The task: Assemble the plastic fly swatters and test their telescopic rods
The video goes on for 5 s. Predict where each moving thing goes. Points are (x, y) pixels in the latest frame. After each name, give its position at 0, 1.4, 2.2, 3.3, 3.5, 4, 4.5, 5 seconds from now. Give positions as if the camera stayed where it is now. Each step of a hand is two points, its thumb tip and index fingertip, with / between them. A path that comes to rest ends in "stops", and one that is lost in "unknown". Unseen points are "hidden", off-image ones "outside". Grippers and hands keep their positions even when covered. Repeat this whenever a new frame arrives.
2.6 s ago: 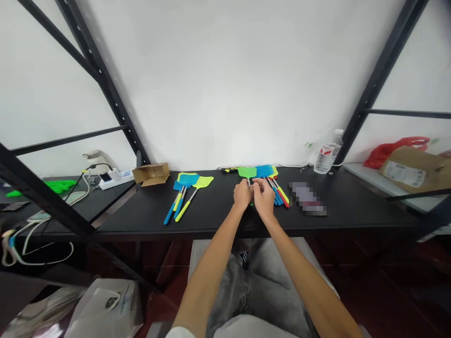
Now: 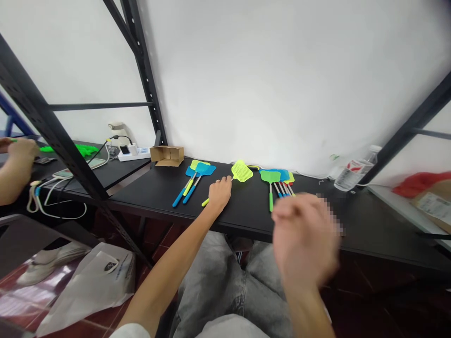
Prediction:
neon yellow fly swatter: (228, 182) (244, 180) (251, 181) (251, 179) (252, 178) (254, 183) (252, 179) (250, 178)

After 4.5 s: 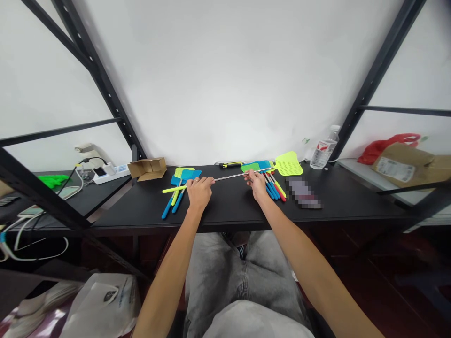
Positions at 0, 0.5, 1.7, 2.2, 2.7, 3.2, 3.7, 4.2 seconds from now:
neon yellow fly swatter: (232, 177) (230, 176) (230, 176) (223, 177) (220, 177) (218, 175) (225, 177) (225, 178)
left hand: (212, 181)/(214, 182) (207, 181)/(209, 181) (207, 181)/(207, 181) (196, 181)/(198, 179) (198, 182)/(199, 180) (198, 180)/(203, 178) (201, 182)/(204, 181) (202, 182)/(204, 182)
right hand: (248, 168)/(245, 174) (250, 169)/(246, 171) (251, 169)/(247, 172) (263, 166)/(253, 170) (265, 166)/(254, 170) (267, 166)/(257, 169) (271, 165)/(260, 171) (274, 166)/(263, 171)

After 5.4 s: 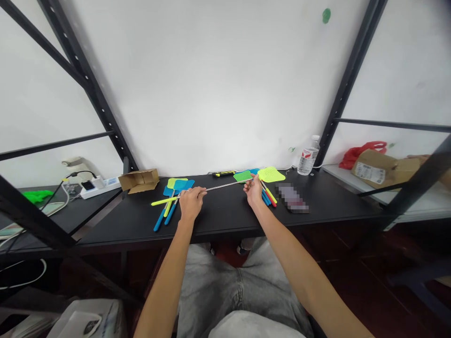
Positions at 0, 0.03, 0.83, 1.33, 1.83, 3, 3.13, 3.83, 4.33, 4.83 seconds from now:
neon yellow fly swatter: (219, 187) (219, 187) (216, 188) (222, 185) (221, 189) (236, 185) (234, 185) (234, 189) (249, 179) (252, 184)
left hand: (205, 192)/(205, 191) (204, 192)/(204, 191) (209, 191)/(208, 189) (217, 189)/(215, 187) (195, 202)/(194, 199) (230, 190)/(230, 192) (230, 190)/(230, 192) (229, 195)/(226, 200) (244, 194)/(245, 194) (192, 194)/(188, 193)
right hand: (260, 172)/(252, 177) (261, 172)/(253, 178) (254, 172)/(247, 179) (258, 172)/(250, 177) (266, 173)/(257, 181) (241, 175)/(237, 179) (240, 176)/(236, 180) (240, 179)/(240, 179) (242, 182)/(235, 182) (233, 187)/(229, 190)

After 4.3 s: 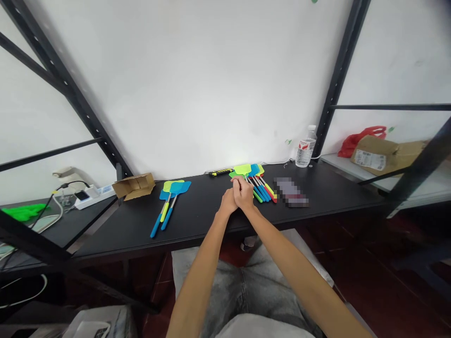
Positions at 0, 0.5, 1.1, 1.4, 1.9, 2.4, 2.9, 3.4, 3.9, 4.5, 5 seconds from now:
blue fly swatter: (173, 203) (173, 198) (190, 199) (211, 185) (219, 188) stops
left hand: (241, 192)/(242, 192) (187, 197)/(183, 196) (185, 203)/(184, 204) (206, 192)/(205, 191) (218, 191)/(218, 190) (216, 190)/(217, 190) (220, 191)/(220, 190) (218, 192)/(218, 193) (215, 193)/(216, 191) (218, 191)/(219, 189) (212, 193)/(214, 193)
right hand: (236, 180)/(230, 181) (229, 186)/(225, 190) (229, 185)/(225, 190) (224, 188)/(222, 191) (223, 180)/(220, 186) (222, 182)/(218, 185) (224, 180)/(222, 185) (227, 179)/(225, 184) (224, 181)/(221, 184) (224, 181)/(222, 186) (233, 176)/(232, 180)

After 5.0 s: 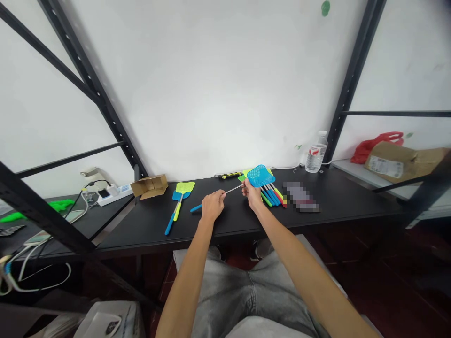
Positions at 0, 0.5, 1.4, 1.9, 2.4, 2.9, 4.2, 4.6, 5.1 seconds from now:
blue fly swatter: (233, 190) (237, 188) (243, 184) (245, 185) (246, 184) (250, 183) (254, 180) stops
left hand: (223, 195)/(225, 194) (227, 194)/(228, 192) (227, 194)/(228, 192) (219, 196)/(220, 194) (221, 198)/(222, 196) (226, 198)/(227, 194) (205, 193)/(206, 192) (208, 192)/(209, 195) (208, 192)/(209, 195)
right hand: (244, 178)/(243, 183) (237, 183)/(233, 188) (236, 184)/(232, 189) (249, 176)/(243, 182) (232, 188)/(230, 192) (232, 189)/(231, 193) (248, 178)/(248, 188) (251, 177)/(249, 185) (251, 177)/(247, 184)

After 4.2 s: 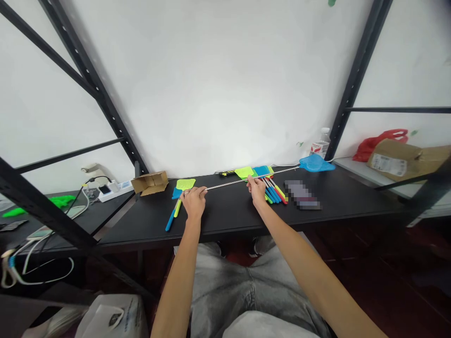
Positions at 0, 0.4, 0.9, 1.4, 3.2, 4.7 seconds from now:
blue fly swatter: (254, 177) (255, 178) (255, 178) (242, 181) (233, 183) (250, 179)
left hand: (205, 190)/(207, 189) (208, 189)/(209, 192) (208, 189)/(209, 192) (198, 189)/(202, 190) (177, 191)/(185, 197) (207, 187)/(205, 197)
right hand: (248, 175)/(249, 185) (252, 174)/(249, 182) (251, 174)/(247, 181) (257, 172)/(250, 180) (260, 172)/(250, 179) (239, 179)/(234, 183)

